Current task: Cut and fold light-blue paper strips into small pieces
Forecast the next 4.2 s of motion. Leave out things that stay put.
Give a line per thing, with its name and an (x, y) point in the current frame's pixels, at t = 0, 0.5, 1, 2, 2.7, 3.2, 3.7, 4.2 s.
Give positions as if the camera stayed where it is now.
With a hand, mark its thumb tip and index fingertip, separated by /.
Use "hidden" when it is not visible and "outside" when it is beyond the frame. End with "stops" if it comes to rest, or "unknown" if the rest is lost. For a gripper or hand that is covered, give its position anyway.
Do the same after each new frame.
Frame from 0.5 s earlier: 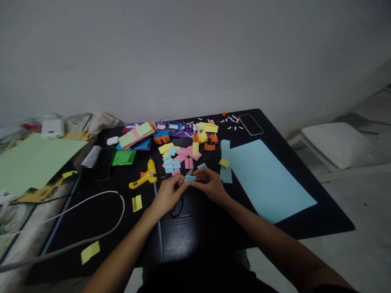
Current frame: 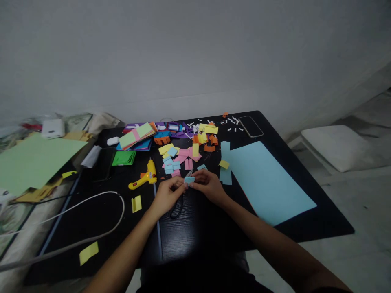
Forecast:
yellow hot glue gun: (148, 175) (148, 175) (150, 172) (171, 179) (176, 183) (177, 185) (176, 183) (149, 171)
small folded light-blue paper piece: (189, 180) (188, 181) (193, 176) stops
left hand: (188, 184)/(188, 187) (189, 185)/(187, 190) (152, 176)/(156, 169) (170, 186)/(172, 181) (176, 188)/(174, 191) (177, 191)/(178, 191) (176, 188)/(173, 192) (149, 177)/(147, 175)
right hand: (189, 186)/(192, 178) (191, 182)/(194, 175) (195, 175)/(196, 175) (195, 176)/(200, 175) (193, 178)/(197, 175) (195, 176)/(197, 173) (193, 178)/(195, 177) (193, 178)/(198, 175)

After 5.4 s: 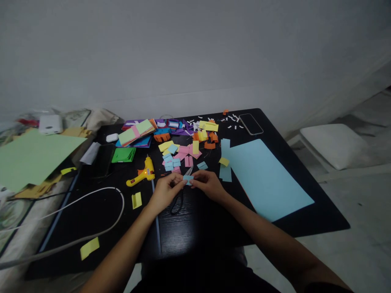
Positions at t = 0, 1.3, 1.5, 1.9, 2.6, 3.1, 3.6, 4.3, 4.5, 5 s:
small folded light-blue paper piece: (188, 179) (198, 198) (198, 198) (198, 196) (196, 196) (197, 196) (197, 195) (197, 197) (197, 196) (195, 210)
left hand: (187, 181)/(186, 182) (197, 218)/(200, 200) (197, 217)/(200, 199) (194, 214)/(199, 199) (193, 214)/(199, 197) (193, 214)/(198, 197) (193, 215)/(199, 197) (192, 215)/(199, 199) (192, 215)/(199, 199) (193, 219)/(198, 213)
right hand: (189, 182)/(190, 180) (202, 220)/(196, 203) (202, 218)/(196, 202) (204, 217)/(195, 200) (200, 216)/(196, 196) (199, 217)/(196, 197) (199, 217)/(195, 197) (200, 217)/(196, 199) (200, 216)/(196, 198) (201, 217)/(195, 215)

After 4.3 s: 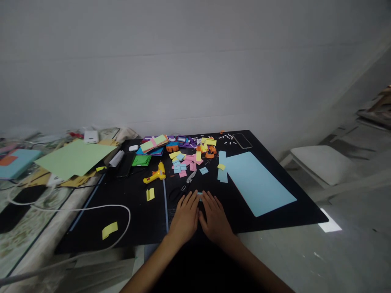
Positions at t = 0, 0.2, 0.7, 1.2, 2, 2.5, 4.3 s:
small folded light-blue paper piece: (200, 194) (200, 193) (198, 203) (177, 165) hidden hidden hidden
left hand: (195, 209)/(201, 195) (195, 209)/(201, 195) (196, 210)/(201, 206) (179, 166)/(173, 160) (166, 200)/(154, 215) (159, 205)/(149, 222) (162, 204)/(151, 219)
right hand: (203, 211)/(199, 195) (202, 210)/(199, 195) (203, 208)/(198, 207) (234, 186)/(235, 178) (251, 176)/(263, 173) (251, 176)/(262, 172) (246, 186)/(253, 180)

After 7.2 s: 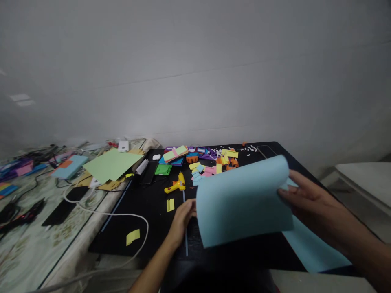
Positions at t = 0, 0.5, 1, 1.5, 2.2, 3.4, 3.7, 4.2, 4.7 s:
large light-blue paper sheet: (244, 203) (223, 221) (227, 221) (225, 213) (202, 167) (205, 169) (214, 175) stops
left hand: (191, 202)/(198, 209) (196, 206)/(195, 199) (203, 228)/(208, 213) (208, 231)/(214, 217) (199, 154)/(196, 150) (196, 154)/(189, 146) (204, 166)/(212, 155) (204, 164)/(209, 156) (206, 163)/(210, 158)
right hand: (271, 187)/(259, 174) (243, 210)/(237, 201) (234, 206)/(231, 205) (229, 198)/(226, 193) (218, 152)/(219, 151) (221, 152)/(231, 165) (212, 163)/(219, 175) (214, 162)/(211, 159) (215, 160)/(213, 159)

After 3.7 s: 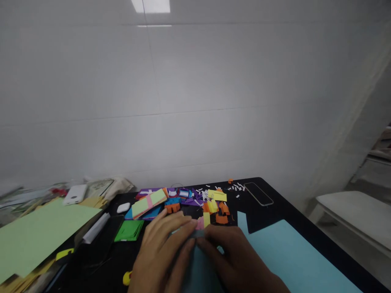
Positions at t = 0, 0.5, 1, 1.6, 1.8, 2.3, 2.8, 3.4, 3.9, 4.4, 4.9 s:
large light-blue paper sheet: (202, 265) (200, 260) (202, 267) (208, 281) (208, 284) (207, 285) (208, 284) (210, 266) (209, 250) (206, 241) outside
left hand: (186, 245)/(197, 227) (185, 239)/(193, 224) (188, 241)/(194, 231) (189, 240)/(192, 229) (191, 239)/(194, 231) (191, 241)/(196, 230) (192, 243)/(198, 235) (182, 244)/(182, 225) (170, 218)/(163, 214) (175, 217)/(173, 221) (197, 240)/(197, 248)
right hand: (198, 237)/(209, 259) (200, 233)/(196, 224) (202, 233)/(198, 230) (201, 235)/(197, 230) (202, 235)/(198, 229) (203, 236)/(198, 229) (204, 238)/(198, 232) (221, 219)/(223, 208) (227, 208)/(234, 192) (225, 206)/(230, 198) (200, 238)/(200, 221)

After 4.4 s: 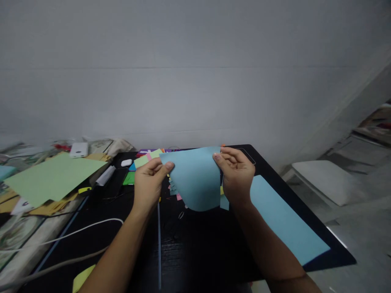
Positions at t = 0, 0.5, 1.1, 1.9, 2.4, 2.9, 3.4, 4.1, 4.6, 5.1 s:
large light-blue paper sheet: (195, 177) (184, 208) (175, 187) (176, 189) (183, 197) (188, 190) (188, 190) (188, 190) (187, 192) (180, 180)
left hand: (171, 162)/(170, 165) (189, 178)/(188, 183) (163, 164)/(161, 168) (175, 169)/(167, 157) (182, 173)/(181, 163) (184, 174)/(187, 167) (184, 176)/(188, 169) (184, 177)/(187, 170) (185, 176)/(185, 175) (160, 161)/(158, 163)
right hand: (213, 154)/(218, 149) (191, 176)/(191, 165) (205, 169)/(207, 170) (190, 184)/(187, 170) (196, 171)/(189, 165) (196, 172)/(190, 165) (196, 172)/(190, 168) (197, 173)/(188, 168) (196, 173)/(188, 168) (206, 164)/(207, 157)

